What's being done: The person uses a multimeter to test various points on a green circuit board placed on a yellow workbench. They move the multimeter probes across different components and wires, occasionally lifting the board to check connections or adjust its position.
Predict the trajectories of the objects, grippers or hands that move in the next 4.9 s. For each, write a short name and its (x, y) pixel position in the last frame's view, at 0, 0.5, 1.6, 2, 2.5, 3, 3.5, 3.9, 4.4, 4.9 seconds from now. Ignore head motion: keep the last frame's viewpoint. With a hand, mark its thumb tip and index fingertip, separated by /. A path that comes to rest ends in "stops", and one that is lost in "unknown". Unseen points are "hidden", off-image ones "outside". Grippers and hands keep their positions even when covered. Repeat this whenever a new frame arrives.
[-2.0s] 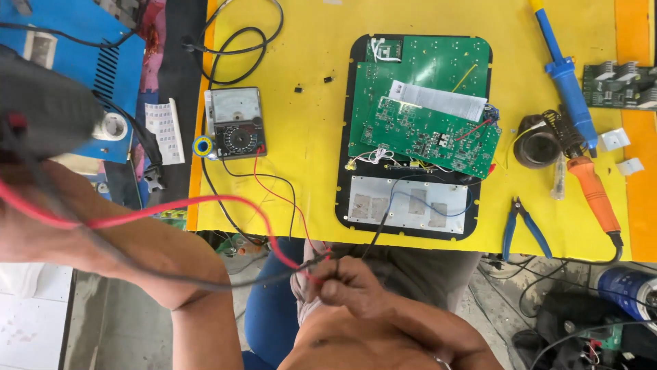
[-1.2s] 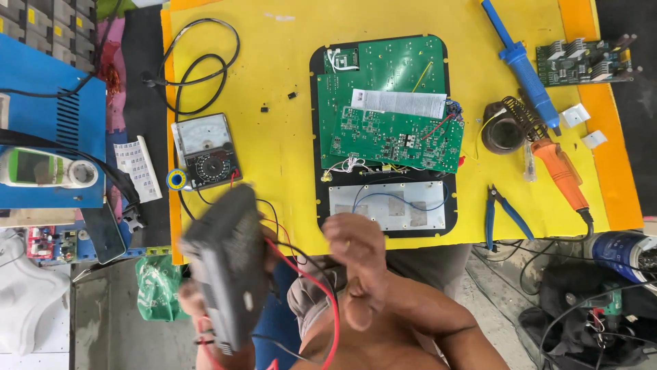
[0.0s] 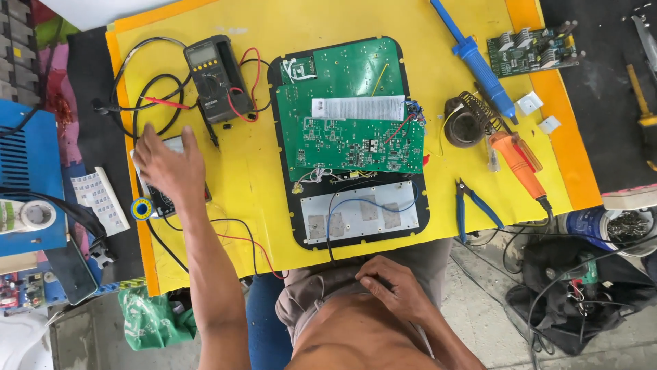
analog multimeter: (172, 179) (168, 172) (97, 222) (296, 233) (309, 234) (272, 205) (257, 195) stops
red test probe with lead: (277, 273) (277, 273) (370, 314) (496, 270) (480, 262) (474, 280) (462, 284) (408, 315) (359, 199) (386, 193)
black test probe with lead: hidden hidden (382, 319) (501, 267) (509, 292) (468, 274) (463, 277) (397, 303) (445, 228) (443, 199)
left hand: (188, 127)/(148, 124) (203, 180)/(138, 173) (140, 244)/(57, 223) (326, 260)/(278, 223) (339, 255)/(297, 229) (308, 218)/(255, 204) (283, 208)/(250, 193) (403, 264)/(414, 259) (374, 193)/(374, 179) (403, 187)/(402, 173)
right hand: (364, 280)/(357, 279) (357, 278)/(351, 277) (368, 330)/(361, 320) (489, 265)/(492, 258) (523, 277)/(505, 259) (464, 265)/(460, 259) (440, 264)/(448, 252) (388, 296)/(378, 291) (439, 214)/(441, 207) (423, 181)/(427, 171)

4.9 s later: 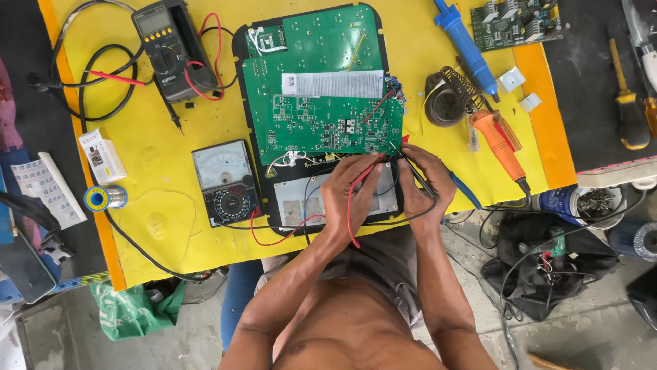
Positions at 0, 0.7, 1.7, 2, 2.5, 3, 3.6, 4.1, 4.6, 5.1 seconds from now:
red test probe with lead: (363, 174) (364, 171) (363, 171) (361, 174) (271, 165) (254, 145) (258, 160) (307, 251) (164, 196) (251, 165)
black test probe with lead: (421, 180) (420, 178) (416, 170) (415, 153) (412, 176) (412, 181) (410, 185) (342, 260) (176, 193) (268, 164)
left hand: (380, 168)/(379, 152) (380, 165)/(378, 150) (379, 166)/(377, 151) (377, 169)/(375, 156) (282, 160)/(277, 149) (270, 137)/(270, 130) (272, 151)/(272, 144) (315, 233)/(325, 209) (176, 172)/(171, 161) (259, 147)/(260, 136)
right hand: (401, 161)/(405, 150) (399, 162)/(403, 153) (402, 155)/(407, 144) (403, 139)/(412, 128) (404, 166)/(413, 155) (401, 173)/(408, 163) (398, 176)/(405, 165) (319, 246)/(317, 235) (368, 213)/(365, 203) (410, 145)/(410, 137)

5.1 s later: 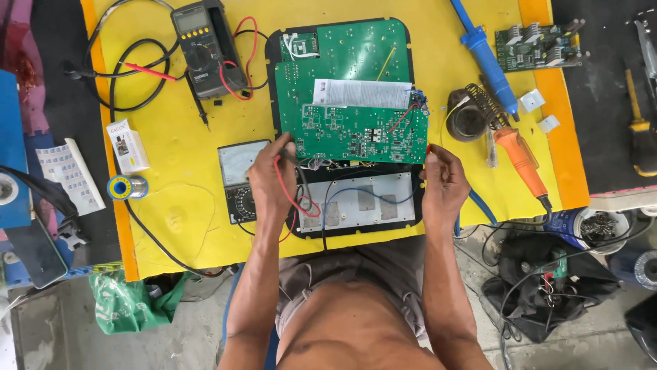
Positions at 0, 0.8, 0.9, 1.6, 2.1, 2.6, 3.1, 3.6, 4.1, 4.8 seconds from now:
red test probe with lead: (278, 164) (271, 161) (271, 163) (272, 158) (269, 158) (263, 157) (262, 161) stops
black test probe with lead: (295, 164) (286, 164) (286, 164) (281, 153) (269, 152) (257, 149) (253, 156) stops
white printed paper slip: (362, 94) (362, 94) (362, 94) (362, 94) (362, 94) (362, 94) (364, 89) (369, 94) (377, 104) (379, 131)
right hand: (435, 155)/(433, 148) (430, 147)/(429, 141) (431, 151)/(429, 145) (437, 161)/(434, 153) (434, 166)/(434, 157) (459, 125)/(462, 113) (458, 83)/(415, 84) (458, 98)/(422, 113) (458, 122)/(438, 125) (445, 147)/(429, 153)

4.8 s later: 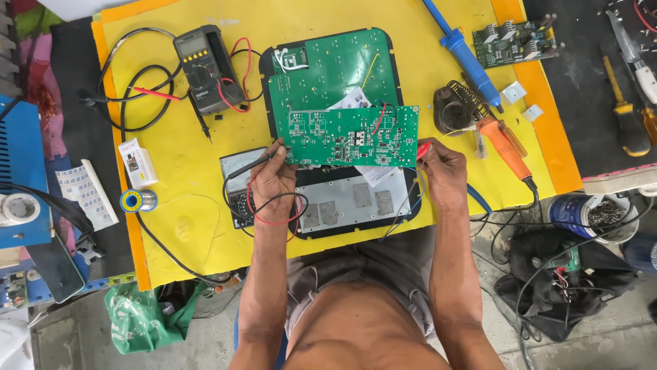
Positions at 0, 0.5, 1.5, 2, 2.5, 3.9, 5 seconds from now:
red test probe with lead: (257, 170) (257, 170) (258, 174) (258, 169) (261, 155) (265, 160) (265, 160)
left hand: (281, 152)/(281, 143) (280, 153)/(281, 143) (281, 157)/(280, 146) (282, 152)/(282, 143) (285, 143)/(286, 134) (291, 142)/(293, 128) (292, 143)/(294, 130)
right hand: (429, 141)/(415, 149) (418, 164)/(427, 147) (383, 176)/(383, 159) (385, 192)/(382, 177) (433, 139)/(426, 128) (423, 158)/(422, 143) (423, 161)/(424, 146)

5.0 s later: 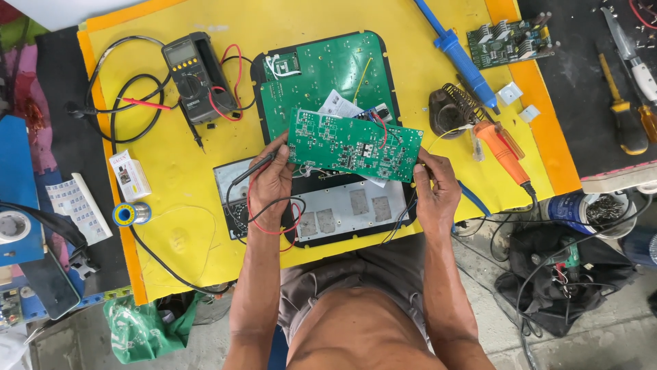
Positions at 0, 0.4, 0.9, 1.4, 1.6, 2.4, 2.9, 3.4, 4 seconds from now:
red test probe with lead: (260, 170) (260, 170) (259, 170) (260, 170) (260, 170) (258, 169) (258, 167) (297, 246) (310, 240)
black test probe with lead: (255, 166) (255, 167) (254, 167) (255, 166) (255, 166) (254, 165) (249, 161) (302, 233) (365, 225)
left hand: (287, 152)/(288, 138) (287, 152)/(288, 139) (287, 152)/(288, 139) (287, 152)/(288, 140) (286, 152)/(288, 139) (286, 150)/(287, 138) (284, 146)/(285, 135) (303, 201)/(301, 180) (322, 233)/(324, 198)
right hand: (421, 167)/(421, 152) (422, 167)/(423, 151) (397, 219)/(389, 220) (421, 185)/(422, 166) (421, 186)/(422, 166) (419, 199)/(422, 181) (423, 195)/(426, 180) (369, 236)/(376, 215) (356, 230)/(353, 217)

